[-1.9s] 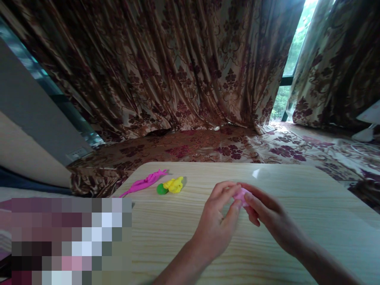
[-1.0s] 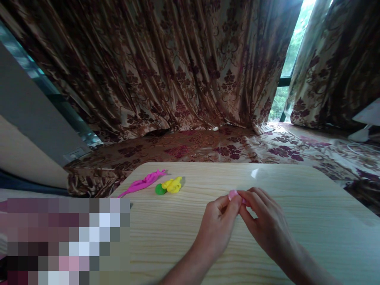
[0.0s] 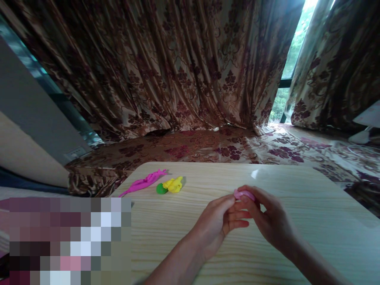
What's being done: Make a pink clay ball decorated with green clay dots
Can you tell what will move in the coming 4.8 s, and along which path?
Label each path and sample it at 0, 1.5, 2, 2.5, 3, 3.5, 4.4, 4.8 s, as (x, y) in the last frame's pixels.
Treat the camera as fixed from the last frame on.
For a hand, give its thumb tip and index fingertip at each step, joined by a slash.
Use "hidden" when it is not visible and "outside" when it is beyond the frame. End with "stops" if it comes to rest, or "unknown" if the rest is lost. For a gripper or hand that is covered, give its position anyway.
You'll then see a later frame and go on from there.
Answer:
light pink clay lump: (243, 195) (213, 211) (237, 223) (228, 221) (219, 219) (239, 208) hidden hidden
left hand: (235, 196)/(246, 200) (215, 188)/(214, 205) (217, 183)/(242, 196) (224, 189)/(248, 202) (210, 182)/(221, 196) (224, 213)/(234, 207) outside/(213, 239) outside/(213, 240)
right hand: (243, 200)/(237, 195) (230, 216)/(224, 209) (230, 221)/(218, 205) (249, 204)/(263, 229) (229, 229)/(214, 205) (244, 214)/(230, 201) (240, 236)/(230, 214) (247, 269)/(229, 249)

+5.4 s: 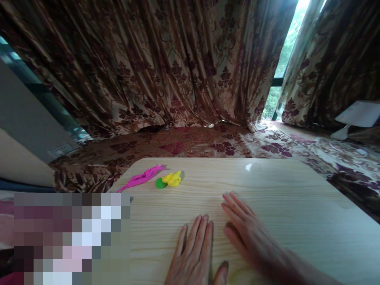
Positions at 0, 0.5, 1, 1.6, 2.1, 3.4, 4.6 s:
left hand: (219, 264)/(214, 227) (220, 264)/(215, 227) (218, 263)/(213, 226) (218, 262)/(216, 227) (234, 196)/(231, 177) (234, 183)/(241, 189) (237, 184)/(247, 194)
right hand: (237, 228)/(225, 207) (232, 230)/(221, 208) (240, 221)/(229, 202) (254, 219)/(243, 200) (259, 229)/(246, 217) (239, 193)/(233, 179) (236, 196)/(232, 192)

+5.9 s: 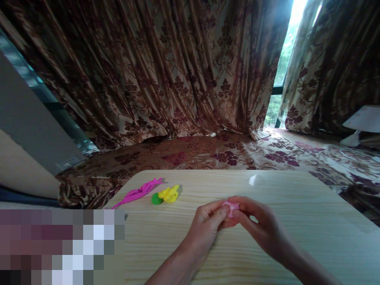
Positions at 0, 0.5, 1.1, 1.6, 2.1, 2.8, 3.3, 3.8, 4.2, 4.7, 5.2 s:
light pink clay lump: (232, 208) (230, 208) (230, 211) (237, 214) (232, 209) (233, 213) (230, 209) (233, 214) (228, 210) (250, 228) hidden
left hand: (231, 205)/(240, 204) (231, 205)/(239, 203) (231, 206)/(241, 216) (232, 209)/(243, 218) (230, 205)/(238, 211) (234, 209)/(243, 211) (228, 203)/(233, 202) (230, 203)/(245, 218) (232, 207)/(240, 219) (255, 217)/(261, 213) (218, 195)/(233, 190)
right hand: (236, 212)/(228, 203) (235, 213)/(231, 201) (231, 221)/(228, 210) (232, 222)/(230, 201) (234, 222)/(228, 205) (235, 215)/(230, 213) (237, 207)/(235, 208) (233, 220)/(232, 218) (233, 218)/(232, 212) (246, 188)/(243, 173) (213, 192)/(214, 170)

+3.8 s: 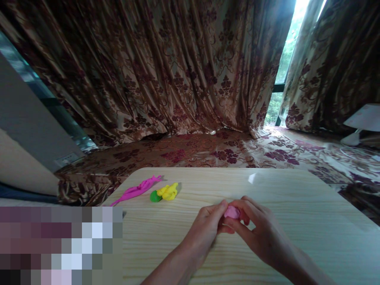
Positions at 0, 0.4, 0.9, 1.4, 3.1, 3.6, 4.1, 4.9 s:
light pink clay lump: (232, 212) (227, 208) (249, 226) hidden hidden hidden (215, 222) hidden
left hand: (229, 201)/(244, 216) (231, 205)/(239, 217) (254, 216)/(260, 212) (217, 193)/(232, 188) (211, 191)/(228, 183) (207, 187)/(225, 178) (208, 186)/(225, 179) unknown
right hand: (232, 219)/(231, 217) (232, 216)/(231, 210) (246, 186)/(242, 171) (212, 190)/(213, 167) (200, 207)/(198, 185) (203, 209)/(197, 181) (211, 214)/(205, 186) (206, 206)/(200, 180)

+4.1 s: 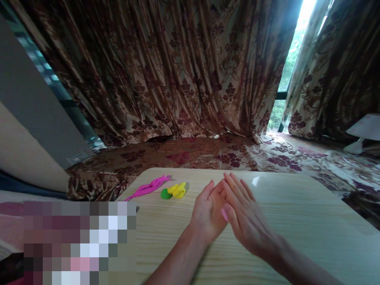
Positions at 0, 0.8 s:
right hand: (222, 207)/(216, 182) (217, 199)/(212, 177)

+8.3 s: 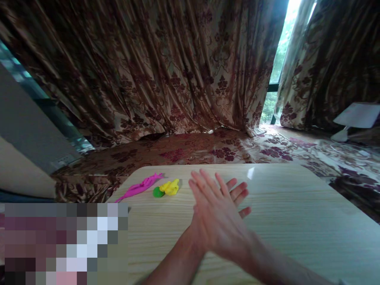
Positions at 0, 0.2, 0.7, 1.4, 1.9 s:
light pink clay lump: hidden (231, 201) (222, 198) (234, 200) (233, 201)
right hand: (215, 192)/(208, 180) (230, 169)/(226, 155) (234, 200)/(229, 183) (231, 208)/(229, 187) (231, 210)/(228, 191)

